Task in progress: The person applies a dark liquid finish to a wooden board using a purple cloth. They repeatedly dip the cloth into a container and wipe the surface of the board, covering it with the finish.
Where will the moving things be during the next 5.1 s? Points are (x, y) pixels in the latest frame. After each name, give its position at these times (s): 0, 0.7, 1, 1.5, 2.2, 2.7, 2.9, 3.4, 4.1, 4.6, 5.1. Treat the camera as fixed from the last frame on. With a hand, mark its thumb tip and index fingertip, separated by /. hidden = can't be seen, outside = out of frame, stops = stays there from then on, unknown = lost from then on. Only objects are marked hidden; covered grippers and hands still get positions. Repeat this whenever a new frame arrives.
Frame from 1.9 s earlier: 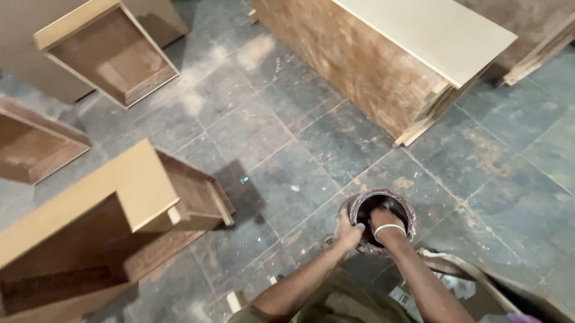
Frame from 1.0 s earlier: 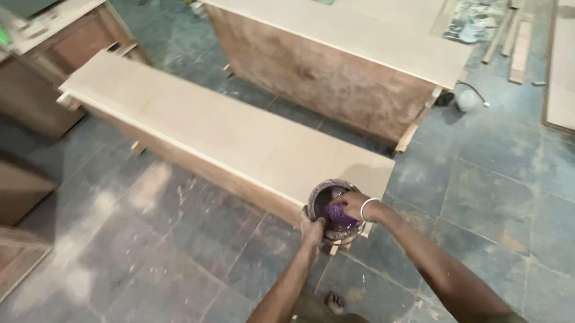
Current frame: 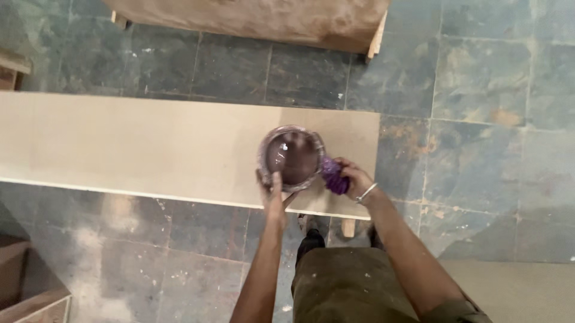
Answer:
purple cloth: (334, 176) (375, 158) (377, 158) (388, 122) (386, 205) (382, 202) (383, 213) (374, 219) (361, 204) (366, 193) (369, 156)
left hand: (277, 174)/(259, 171) (363, 134)/(358, 116) (366, 122)/(360, 105) (368, 120)/(360, 105) (367, 120)/(359, 106) (348, 129)/(331, 118) (357, 147)/(346, 135) (326, 212)/(305, 213) (326, 215)/(314, 212) (329, 216)/(316, 211) (333, 210)/(314, 211)
right hand: (342, 171)/(333, 160) (377, 161)/(376, 153) (375, 163)/(375, 151) (387, 125)/(391, 118) (381, 206)/(383, 195) (378, 203)/(381, 194) (379, 216)/(381, 208) (383, 226)/(370, 218) (371, 211)/(357, 206) (369, 190)/(358, 191) (374, 159)/(364, 162)

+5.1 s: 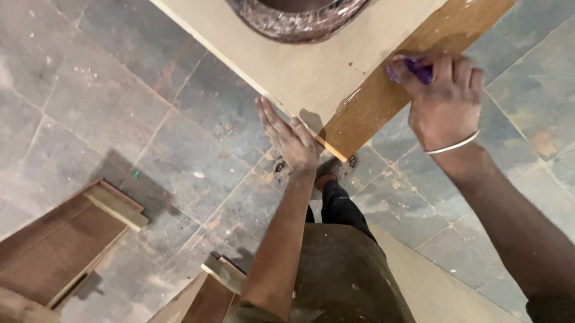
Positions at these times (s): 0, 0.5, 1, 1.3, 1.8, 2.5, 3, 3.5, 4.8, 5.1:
purple cloth: (411, 69) (461, 28) (447, 23) (470, 15) (319, 127) (307, 131) outside (398, 38) outside outside
left hand: (292, 117)/(263, 100) (300, 115)/(276, 91) (300, 117)/(277, 92) (300, 115)/(277, 90) (281, 120)/(258, 100) (255, 127)/(270, 108) (267, 127)/(256, 108) (283, 117)/(261, 99) (389, 127)/(377, 119) (424, 55)/(411, 49)
right hand: (416, 81)/(395, 73) (472, 48)/(449, 30) (455, 30)/(434, 24) (475, 26)/(454, 13) (331, 135)/(323, 114) (313, 158)/(299, 141) outside (408, 55)/(389, 34) outside outside

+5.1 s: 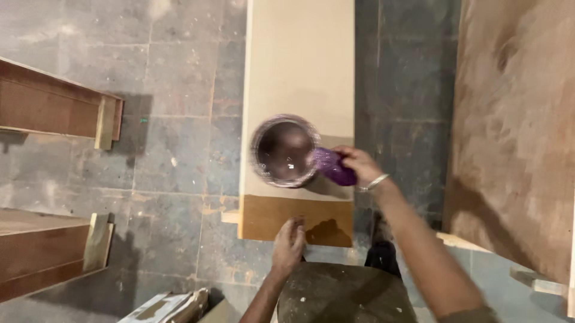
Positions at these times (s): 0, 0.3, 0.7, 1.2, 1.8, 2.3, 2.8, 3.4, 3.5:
purple cloth: (332, 167) (356, 195) (348, 161) (352, 189) (357, 220) (356, 196) (354, 95) (351, 71) (350, 74)
left hand: (299, 228)/(300, 221) (329, 211)/(330, 208) (347, 118)/(351, 109) (341, 122)/(336, 110) (325, 124)/(318, 124) (335, 100)/(338, 107) (342, 98)/(346, 103) stops
right hand: (342, 164)/(331, 154) (366, 188)/(352, 182) (347, 170)/(348, 161) (350, 199)/(352, 188) (354, 219)/(355, 212) (353, 193)/(352, 185) (352, 97)/(354, 95) (352, 67)/(349, 66) (352, 67)/(349, 66)

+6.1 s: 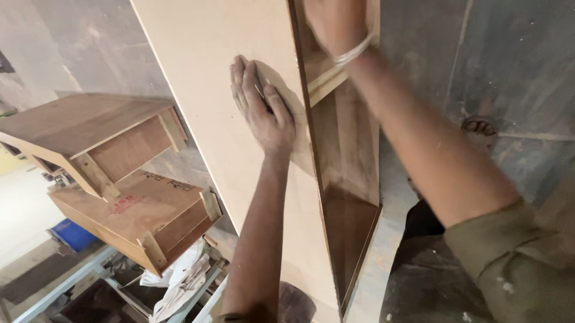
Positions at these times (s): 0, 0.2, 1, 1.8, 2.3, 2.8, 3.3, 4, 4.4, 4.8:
purple cloth: hidden (302, 4) outside (320, 154) (330, 233) outside outside (299, 295) outside outside
left hand: (265, 88)/(249, 63) (267, 87)/(249, 63) (272, 88)/(251, 58) (262, 88)/(247, 61) (272, 181)/(280, 159) outside outside outside outside outside/(363, 315)

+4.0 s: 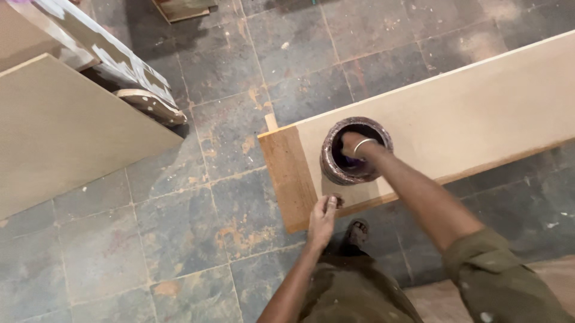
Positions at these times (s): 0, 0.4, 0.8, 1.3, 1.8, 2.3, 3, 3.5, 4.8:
purple cloth: (353, 161) (393, 162) (391, 174) outside outside outside outside outside outside
left hand: (332, 200)/(338, 201) (335, 213)/(337, 213) (380, 226)/(376, 222) (536, 175)/(524, 172) outside outside outside outside outside
right hand: (344, 150)/(344, 147) (400, 160)/(386, 149) (399, 171)/(388, 160) outside outside outside outside outside outside

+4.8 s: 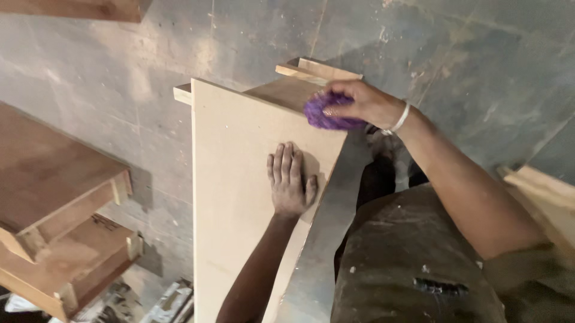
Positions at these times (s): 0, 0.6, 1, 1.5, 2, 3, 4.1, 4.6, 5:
purple cloth: (331, 112) (260, 88) (315, 103) (279, 94) (212, 69) (199, 90) (305, 221) (286, 263) outside
left hand: (312, 176)/(296, 152) (241, 113)/(219, 112) (239, 109)/(218, 110) (238, 110)/(217, 111) (239, 111)/(218, 111) (230, 127)/(212, 120) (298, 293)/(292, 284) outside/(294, 316) outside
right hand: (328, 120)/(318, 106) (262, 94)/(253, 88) (315, 108)/(305, 100) (278, 98)/(273, 92) (217, 72)/(201, 66) (208, 93)/(200, 96) (321, 228)/(301, 231) (309, 267)/(289, 271) outside

